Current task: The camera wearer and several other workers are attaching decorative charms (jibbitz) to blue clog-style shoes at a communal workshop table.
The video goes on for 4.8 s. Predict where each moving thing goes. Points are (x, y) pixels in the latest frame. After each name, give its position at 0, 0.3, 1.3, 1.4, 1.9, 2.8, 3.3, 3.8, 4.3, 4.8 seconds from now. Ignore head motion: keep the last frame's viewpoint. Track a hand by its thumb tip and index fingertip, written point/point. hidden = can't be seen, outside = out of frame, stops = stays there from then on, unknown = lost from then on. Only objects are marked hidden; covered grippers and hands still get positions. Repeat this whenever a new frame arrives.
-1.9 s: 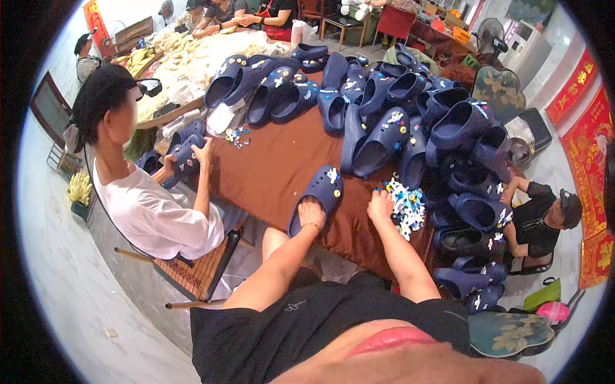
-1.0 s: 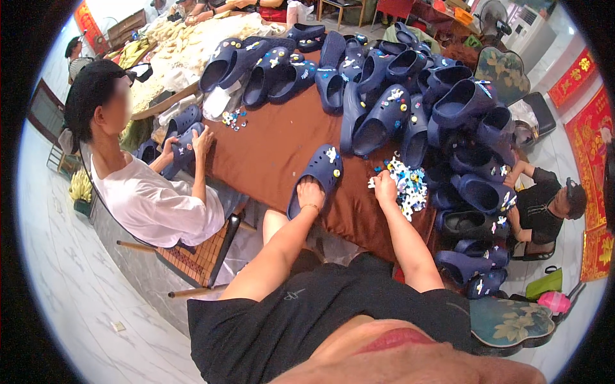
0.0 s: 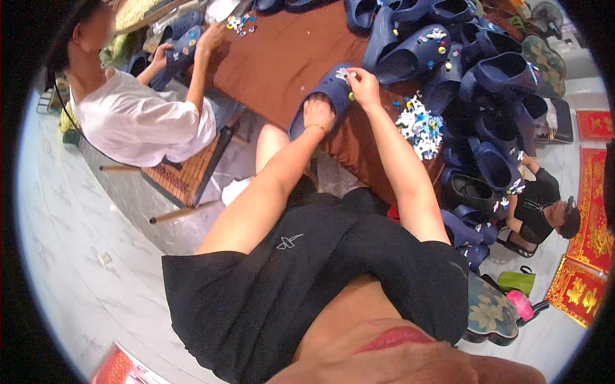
white cartoon shoe charm: (343, 74) (324, 82) (329, 83) (322, 85) (323, 80) (317, 82) (323, 86) (322, 86) (323, 84) (315, 82)
right hand: (352, 76)/(350, 73) (332, 82)/(330, 80) (344, 96)/(338, 89) (367, 107)/(362, 100) (385, 116)/(391, 106) outside (350, 109)/(349, 106) (345, 110)/(345, 114) (345, 114)/(344, 124) (320, 151)/(331, 137)

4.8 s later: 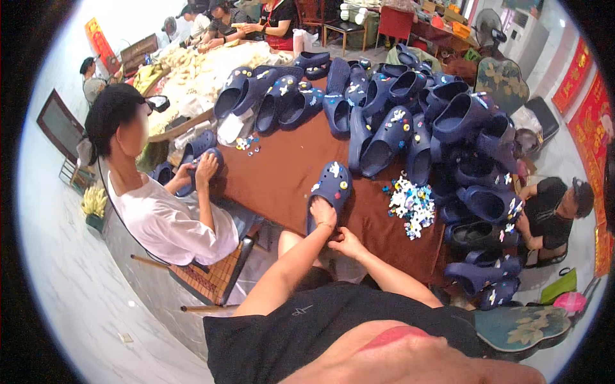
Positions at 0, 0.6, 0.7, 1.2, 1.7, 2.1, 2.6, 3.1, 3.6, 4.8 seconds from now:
navy blue clog: (329, 195) (367, 133) (378, 121) (412, 88) stops
navy blue clog: (301, 108) (301, 108) (301, 108) (301, 108) (301, 108) (303, 106) (312, 142) (321, 195) (343, 209) (345, 208)
white cartoon shoe charm: (316, 186) (355, 117) hidden hidden hidden hidden hidden hidden hidden hidden
small pink shoe charm: (338, 196) (377, 130) hidden hidden hidden hidden hidden hidden hidden hidden
bunch of blue and white shoe charms: hidden hidden hidden hidden hidden (312, 97) (308, 127) (323, 176) (348, 192) (347, 192)
left hand: (331, 206)/(321, 196) (347, 189)/(342, 172) (343, 197)/(339, 181) (333, 213)/(333, 200) (301, 152)/(299, 139) (292, 138)/(291, 127) (318, 178)/(311, 173) (317, 211)/(318, 205) (341, 233)/(338, 233) (345, 219)/(342, 214)
right hand: (331, 243)/(339, 230) (357, 174)/(361, 170) (375, 142)/(375, 145) (354, 178)/(355, 174) (347, 207)/(349, 198) (346, 214)/(348, 203) (345, 209)/(347, 199) (345, 195)/(344, 183) (354, 228)/(356, 213) (339, 193)/(342, 186)

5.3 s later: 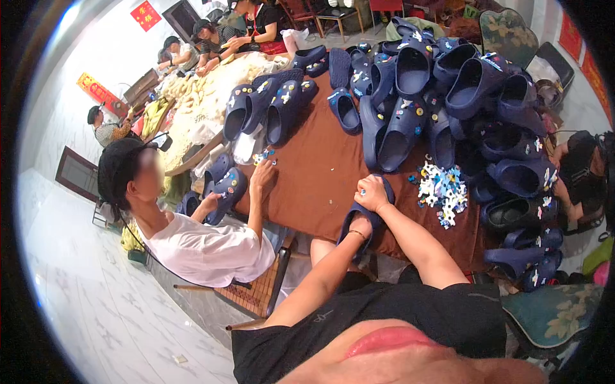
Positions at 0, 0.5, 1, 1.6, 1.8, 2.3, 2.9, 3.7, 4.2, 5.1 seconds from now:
bunch of blue and white shoe charms: (365, 192) (365, 191) (366, 189) (377, 197) (377, 195) (377, 191) (376, 195) (379, 198) (420, 168) hidden
right hand: (359, 193)/(364, 193) (361, 190)/(365, 188) (359, 190)/(365, 192) (370, 195)/(375, 193) (373, 192)/(377, 186) (371, 189)/(378, 189) (373, 192)/(378, 194) (377, 194)/(382, 198) (415, 166)/(417, 164) (422, 195)/(420, 188)

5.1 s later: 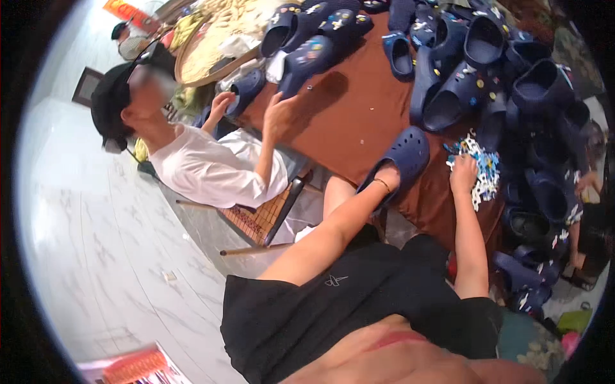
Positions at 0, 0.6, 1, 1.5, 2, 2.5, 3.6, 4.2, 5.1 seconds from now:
navy blue clog: (397, 167) (396, 157) (395, 163) (398, 159) (389, 157) (397, 164) (398, 172) (398, 165) (397, 161)
white long-eared shoe charm: hidden (424, 129) (415, 134) (417, 133) (412, 134) (422, 142) stops
left hand: (395, 167)/(395, 158) (391, 167)/(389, 168) (397, 173)/(395, 174) (400, 166)/(400, 164) (386, 161)/(386, 158) (394, 174)/(391, 177) (401, 180)/(401, 180) stops
right hand: (454, 162)/(454, 154) (427, 133)/(430, 133) (414, 144)/(416, 142) (443, 142)/(447, 137) (451, 144)/(452, 141) (466, 161)/(470, 158) (412, 153)/(409, 147) (411, 154)/(407, 144) (406, 150)/(404, 142)

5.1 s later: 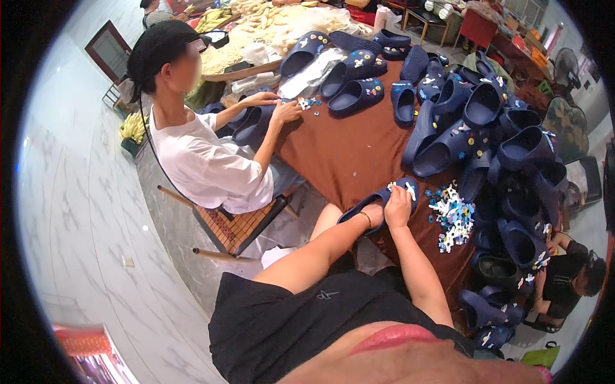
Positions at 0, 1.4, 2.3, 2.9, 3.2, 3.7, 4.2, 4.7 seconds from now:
navy blue clog: (382, 204) (381, 206) (376, 202) (378, 206) (379, 204) (379, 210) (368, 201) (383, 205)
white long-eared shoe charm: (410, 190) hidden (404, 187) (406, 192) (407, 191) (406, 194) (392, 181) (405, 180)
white cartoon shoe charm: (392, 186) (392, 189) (384, 185) (386, 189) (387, 188) (386, 191) (373, 181) (385, 183)
small pink shoe charm: hidden hidden hidden (427, 219) (401, 212) (392, 216) (381, 210) (396, 207)
left hand: (381, 219)/(380, 218) (381, 217)/(380, 218) (372, 213)/(369, 215) (372, 215)/(368, 218) (373, 216)/(369, 218) (373, 220)/(368, 223) (385, 216)/(383, 217) (382, 217)/(383, 203)
right hand: (394, 195)/(394, 187) (398, 194)/(395, 187) (409, 205)/(410, 198) (425, 220)/(431, 221) (402, 214)/(403, 220) (390, 217)/(394, 229) (401, 220)/(399, 229) (371, 248)/(376, 239)

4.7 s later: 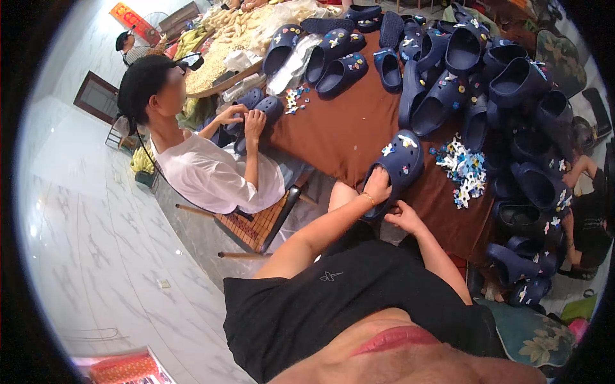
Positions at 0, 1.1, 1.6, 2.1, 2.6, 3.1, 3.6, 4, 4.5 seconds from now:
navy blue clog: (393, 171) (366, 143) (375, 60) stops
navy blue clog: (341, 75) (341, 75) (346, 59) (348, 58) (353, 111) (371, 169) (398, 168) (384, 167) (400, 157)
white long-eared shoe charm: (407, 141) (363, 106) hidden hidden hidden hidden hidden hidden hidden
white cartoon shoe charm: (388, 149) (352, 120) hidden hidden hidden hidden hidden hidden hidden
small pink shoe charm: (405, 170) (377, 124) hidden hidden hidden hidden hidden hidden hidden
left hand: (393, 183)/(391, 168) (360, 167)/(352, 151) (353, 87)/(345, 80) (349, 106)/(348, 103) (361, 169)/(354, 164) (387, 186)/(386, 181) (391, 182)/(392, 180) (396, 192)/(394, 191) (393, 190)/(391, 189)
right hand: (389, 216)/(392, 206) (396, 186)/(399, 179) (400, 192)/(400, 192) (401, 194)/(400, 194) (403, 190)/(403, 189) (423, 182)/(422, 181) (416, 150)/(416, 144) (402, 160)/(405, 161) (403, 157)/(406, 158)

